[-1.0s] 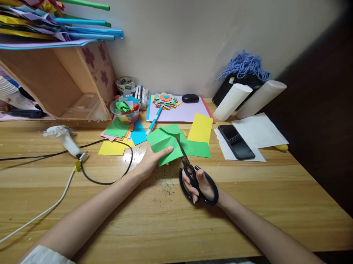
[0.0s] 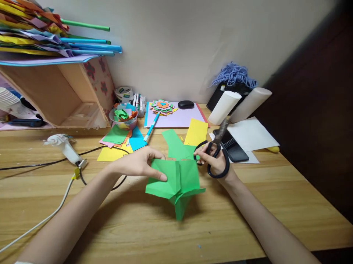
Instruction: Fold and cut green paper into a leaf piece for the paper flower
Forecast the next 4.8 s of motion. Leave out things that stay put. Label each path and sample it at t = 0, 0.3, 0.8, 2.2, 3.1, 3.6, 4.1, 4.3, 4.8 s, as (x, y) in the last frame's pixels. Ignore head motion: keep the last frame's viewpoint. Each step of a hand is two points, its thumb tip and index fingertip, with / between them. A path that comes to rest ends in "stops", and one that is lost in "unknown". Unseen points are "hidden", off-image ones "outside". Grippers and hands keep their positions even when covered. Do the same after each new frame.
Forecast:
folded green paper: (176, 181) (173, 164) (181, 147) (182, 146) (148, 143) (148, 145) (151, 148) stops
black scissors: (216, 147) (203, 156) (209, 155) (213, 154) (195, 168) (186, 183) stops
left hand: (185, 180)/(188, 173) (184, 148)/(182, 141) (202, 166)/(204, 158) (194, 163)/(204, 152) (177, 141)/(173, 136) (180, 143)/(176, 139) (183, 145)/(178, 143) stops
right hand: (218, 152)/(222, 155) (205, 167)/(212, 165) (215, 158)/(218, 159) (216, 155)/(222, 155) (222, 162)/(202, 181) (217, 173)/(199, 202) (211, 176)/(198, 199) (212, 176)/(199, 198) (210, 180)/(201, 198)

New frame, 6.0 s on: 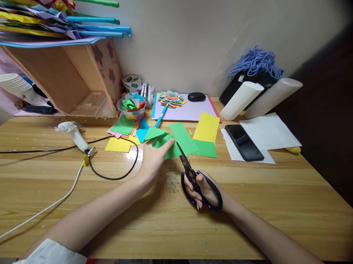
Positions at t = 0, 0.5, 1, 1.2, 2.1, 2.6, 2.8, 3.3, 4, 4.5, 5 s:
folded green paper: (161, 140) (166, 143) (168, 144) (169, 143) (169, 142) (170, 140) (165, 137) (179, 171) (152, 171) (156, 169) (152, 171)
black scissors: (192, 176) (193, 176) (193, 174) (194, 174) (194, 174) (195, 176) (200, 176) (213, 145) (212, 149) stops
left hand: (193, 140)/(189, 138) (197, 144)/(193, 138) (199, 145)/(195, 140) (200, 145)/(197, 141) (200, 145)/(198, 142) (197, 141)/(196, 138) (191, 135)/(189, 131) (195, 173)/(197, 173) (160, 157)/(161, 151) (164, 152)/(169, 150) (167, 154)/(168, 150)
right hand: (218, 177)/(210, 191) (223, 177)/(209, 191) (227, 176)/(209, 190) (225, 177)/(209, 189) (218, 179)/(211, 188) (225, 182)/(211, 190) (248, 179)/(216, 189) (233, 150)/(238, 147) (200, 180)/(192, 166) (195, 182)/(183, 181) (197, 181)/(183, 182)

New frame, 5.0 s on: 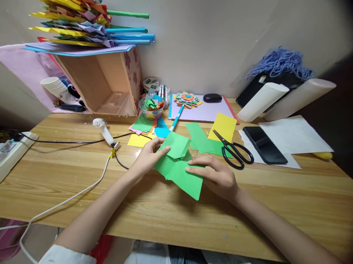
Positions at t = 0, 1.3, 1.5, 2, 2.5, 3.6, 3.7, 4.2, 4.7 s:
folded green paper: (177, 163) (177, 170) (177, 171) (178, 170) (175, 163) (178, 162) (177, 161) (179, 158) (174, 155)
left hand: (191, 149)/(190, 146) (191, 169)/(192, 166) (187, 174)/(188, 168) (197, 169)/(193, 166) (192, 162)/(192, 166) (196, 160)/(198, 158) (198, 160)/(197, 156) (193, 159)/(192, 138) (207, 180)/(202, 176)
right hand: (220, 174)/(207, 173) (209, 180)/(200, 180) (209, 181)/(199, 179) (209, 180)/(200, 179) (206, 177)/(200, 177) (206, 162)/(208, 162) (205, 163)/(207, 163) (214, 182)/(210, 170) (217, 168)/(214, 169)

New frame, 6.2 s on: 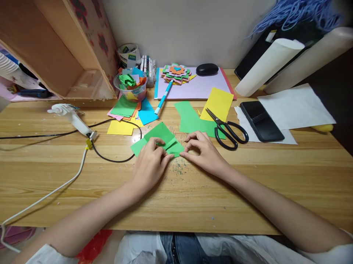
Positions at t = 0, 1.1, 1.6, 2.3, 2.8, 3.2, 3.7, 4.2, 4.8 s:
folded green paper: (160, 142) (159, 142) (160, 144) (159, 143) (164, 154) (171, 146) (174, 137) (180, 149) (176, 153)
left hand: (190, 156)/(185, 159) (187, 157)/(188, 157) (186, 158)/(188, 157) (187, 157)/(188, 150) (181, 151)/(180, 134) (175, 142)/(182, 143) (195, 153)/(191, 159) (186, 148)/(185, 149) (182, 160)/(185, 158)
right hand: (201, 155)/(206, 156) (204, 154)/(201, 155) (204, 160)/(199, 161) (216, 148)/(210, 154) (204, 152)/(198, 143) (204, 150)/(201, 144) (201, 147)/(201, 134) (198, 168)/(193, 159) (197, 162)/(195, 161)

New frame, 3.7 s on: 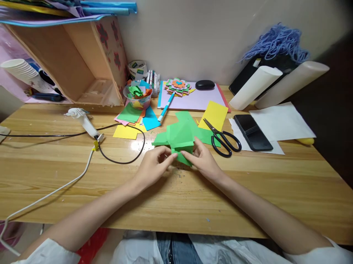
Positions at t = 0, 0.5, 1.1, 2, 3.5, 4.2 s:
folded green paper: (178, 142) (182, 153) (178, 157) (177, 151) stops
left hand: (196, 156)/(192, 162) (187, 152)/(186, 153) (183, 163)/(186, 162) (183, 165)/(185, 164) (186, 166)/(183, 162) (179, 171)/(185, 162)
right hand: (201, 152)/(201, 140) (198, 171)/(193, 163) (197, 166)/(195, 165) (192, 160)/(194, 160) (191, 162)/(190, 160) (194, 161)/(189, 161)

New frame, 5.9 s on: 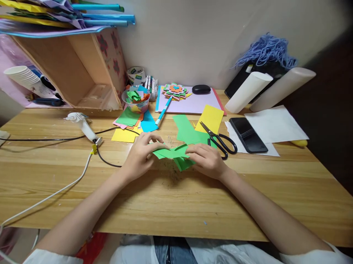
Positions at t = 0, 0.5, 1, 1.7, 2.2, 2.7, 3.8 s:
folded green paper: (175, 155) (176, 158) (170, 155) (169, 152) (168, 150) stops
left hand: (176, 152)/(189, 150) (182, 156)/(188, 156) (189, 169)/(194, 168) (197, 168)/(194, 170) (198, 163)/(192, 167) (197, 162)/(191, 167) (195, 163)/(188, 167)
right hand: (209, 158)/(205, 160) (204, 172)/(200, 165) (204, 172)/(199, 165) (209, 165)/(208, 167) (210, 164)/(213, 164) (207, 162)/(211, 162) (205, 161)/(211, 164)

